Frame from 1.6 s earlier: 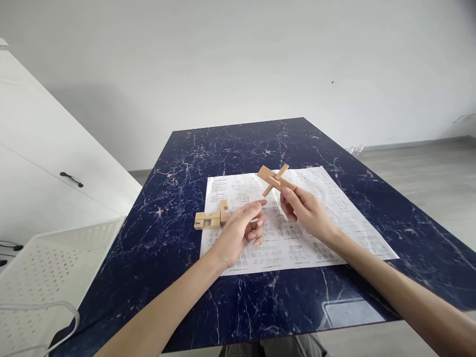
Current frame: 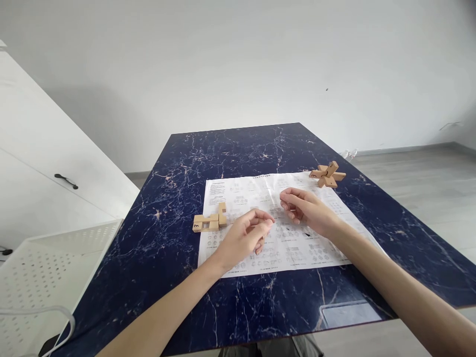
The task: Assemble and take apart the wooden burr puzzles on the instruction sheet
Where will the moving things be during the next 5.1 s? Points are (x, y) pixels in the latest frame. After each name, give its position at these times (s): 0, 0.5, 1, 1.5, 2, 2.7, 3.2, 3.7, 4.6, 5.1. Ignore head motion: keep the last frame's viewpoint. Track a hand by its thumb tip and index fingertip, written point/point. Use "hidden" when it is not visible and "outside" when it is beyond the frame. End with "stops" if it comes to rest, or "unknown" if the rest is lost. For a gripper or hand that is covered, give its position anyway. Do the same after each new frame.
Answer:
notched wooden puzzle bar: (222, 213) (219, 208) (216, 203) (214, 199) (254, 221) (270, 239) (263, 243) (262, 235) (267, 204) (269, 205)
notched wooden puzzle bar: (205, 226) (205, 226) (216, 228) (230, 231) (247, 234) (240, 238) (234, 242) (234, 242) (231, 238) (241, 224)
notched wooden puzzle bar: (206, 219) (206, 219) (217, 221) (231, 223) (248, 226) (241, 216) (236, 209) stops
left hand: (275, 223)/(274, 227) (250, 213)/(242, 201) (234, 206)/(222, 208) (226, 197)/(216, 201) (263, 227)/(259, 223) (287, 254)/(274, 238) (241, 201)/(249, 214) (241, 200)/(242, 216) (239, 254)/(247, 239) (254, 236)/(257, 228)
right hand: (279, 194)/(286, 203) (278, 195)/(284, 205) (278, 198)/(283, 207) (277, 198)/(282, 208) (276, 199)/(282, 208) (273, 201)/(280, 210) (267, 228)/(268, 225) (263, 239)/(264, 234) (272, 202)/(272, 207) (275, 202)/(267, 199)

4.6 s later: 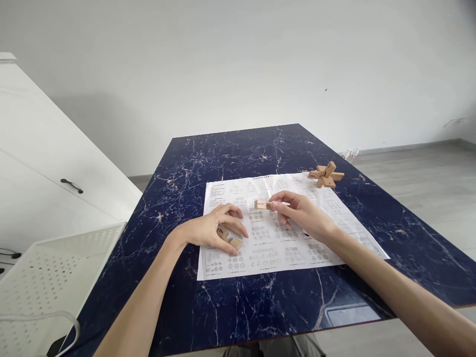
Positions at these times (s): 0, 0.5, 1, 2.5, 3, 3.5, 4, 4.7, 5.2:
notched wooden puzzle bar: (266, 205) (267, 206) (269, 212) (263, 203) (273, 192) (277, 194) (269, 205) (264, 217) (263, 214)
notched wooden puzzle bar: (229, 239) (239, 225) (247, 210) (268, 216) (264, 212) (255, 204) (250, 204) (258, 207) (260, 209)
left hand: (239, 254)/(246, 239) (253, 236)/(257, 229) (250, 204)/(249, 196) (277, 223)/(271, 237) (266, 215)/(281, 219) (263, 211)/(269, 200) (262, 210)/(265, 204) (271, 219)/(273, 213) (272, 223)/(263, 196)
right hand: (270, 203)/(271, 208) (273, 203)/(266, 200) (275, 212)/(266, 202) (279, 222)/(270, 217) (285, 190)/(282, 199) (286, 195)/(273, 186) (280, 207)/(264, 199) (276, 227)/(266, 213) (272, 219)/(271, 205)

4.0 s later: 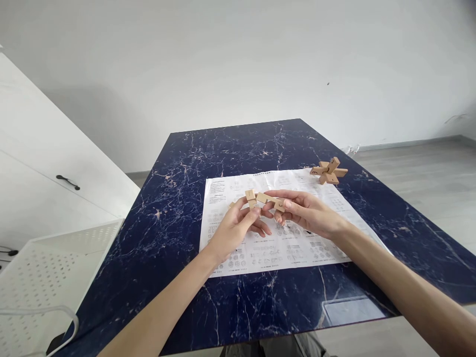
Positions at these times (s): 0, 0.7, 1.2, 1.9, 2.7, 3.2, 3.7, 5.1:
notched wooden puzzle bar: (271, 202) (266, 214) (264, 211) (263, 207) (267, 207) (266, 211) (265, 214) (263, 210)
notched wooden puzzle bar: (252, 201) (261, 204) (263, 206) (262, 213) (263, 218) stops
left hand: (264, 207)/(266, 201) (272, 216)/(274, 210) (274, 221)/(264, 192) (265, 209)/(266, 200) (273, 217)/(270, 199) (275, 218)/(271, 197) (275, 220)/(274, 198) (264, 212)/(267, 209)
right hand: (282, 204)/(265, 196) (278, 225)/(268, 210) (274, 217)/(272, 202) (272, 213)/(272, 207) (278, 209)/(281, 213) (274, 216)/(278, 210) (274, 219)/(276, 214) (271, 217)/(276, 214)

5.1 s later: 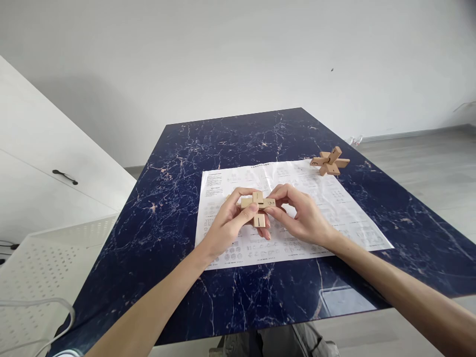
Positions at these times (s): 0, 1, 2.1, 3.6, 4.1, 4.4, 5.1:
notched wooden puzzle bar: (258, 203) (262, 203) (263, 195) (226, 174) (248, 181) (260, 188) (254, 185)
notched wooden puzzle bar: (259, 211) (264, 211) (262, 201) (226, 177) (247, 185) (258, 194) (253, 191)
notched wooden puzzle bar: (228, 201) (228, 201) (228, 201) (251, 196) (258, 201) (278, 212) (276, 196)
left hand: (259, 205)/(263, 201) (264, 212)/(264, 195) (268, 209)/(273, 216) (231, 183)/(242, 188) (251, 193)/(261, 201) (261, 201)/(269, 212) (257, 197)/(264, 206)
right hand: (267, 210)/(272, 207) (271, 209)/(270, 202) (272, 203)/(273, 196) (269, 207)/(257, 203) (268, 209)/(262, 203) (270, 212)/(262, 210) (274, 200)/(268, 194)

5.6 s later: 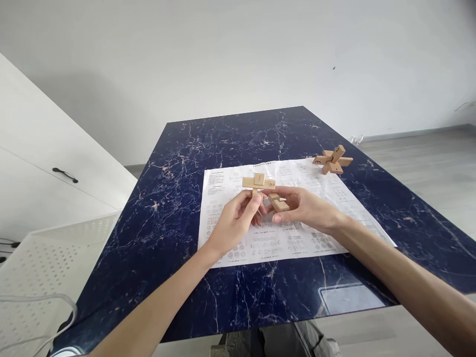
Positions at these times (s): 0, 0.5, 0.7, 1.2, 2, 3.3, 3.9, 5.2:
notched wooden puzzle bar: (259, 183) (260, 184) (261, 186) (262, 186) (263, 189) (264, 193) (263, 194) (262, 196)
notched wooden puzzle bar: (258, 188) (259, 189) (260, 191) (261, 192) (262, 194) (263, 198) stops
notched wooden puzzle bar: (278, 203) (276, 206) (275, 205) (275, 200) (273, 199) (270, 200) (269, 201) (269, 196)
left hand: (263, 196)/(269, 203) (264, 198)/(268, 206) (266, 199)/(268, 199) (266, 200)/(260, 190) (269, 209)/(255, 180) (269, 210)/(262, 175) (271, 212)/(265, 181) (279, 218)/(258, 190)
right hand: (271, 221)/(259, 197) (274, 220)/(258, 197) (274, 220)/(258, 194) (278, 198)/(260, 201) (274, 202)/(267, 187) (272, 201)/(268, 192) (271, 202)/(268, 192) (273, 190)/(265, 198)

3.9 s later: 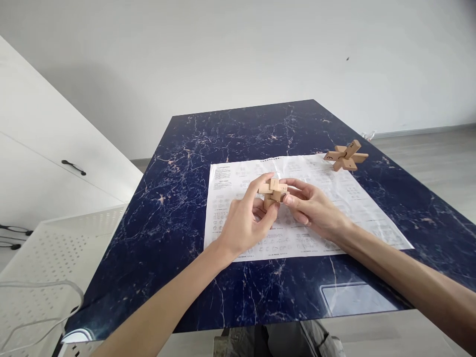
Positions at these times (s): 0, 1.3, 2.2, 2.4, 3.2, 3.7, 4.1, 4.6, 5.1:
notched wooden puzzle bar: (272, 188) (271, 191) (275, 200) (273, 199) (267, 200) (265, 199) (266, 199) (269, 196) (271, 199)
notched wooden puzzle bar: (271, 194) (274, 196) (271, 198) (269, 197) (272, 205) (271, 206) (273, 205) (277, 201) (279, 203)
notched wooden puzzle bar: (278, 195) (279, 191) (267, 203) (265, 202) (265, 206) (264, 206) (265, 206) (270, 203) (269, 199)
left hand: (280, 208)/(274, 175) (289, 214)/(267, 185) (281, 214)/(274, 192) (277, 213)/(271, 192) (281, 218)/(273, 189) (279, 215)/(276, 190) (280, 215)/(277, 189) (288, 215)/(281, 182) (286, 208)/(285, 193)
right hand: (280, 197)/(277, 187) (283, 184)/(274, 193) (272, 208)/(279, 210) (269, 207)/(275, 211) (274, 195)/(284, 216) (274, 196)/(285, 213) (277, 195)/(284, 212) (282, 192)/(294, 210) (285, 194)/(297, 214)

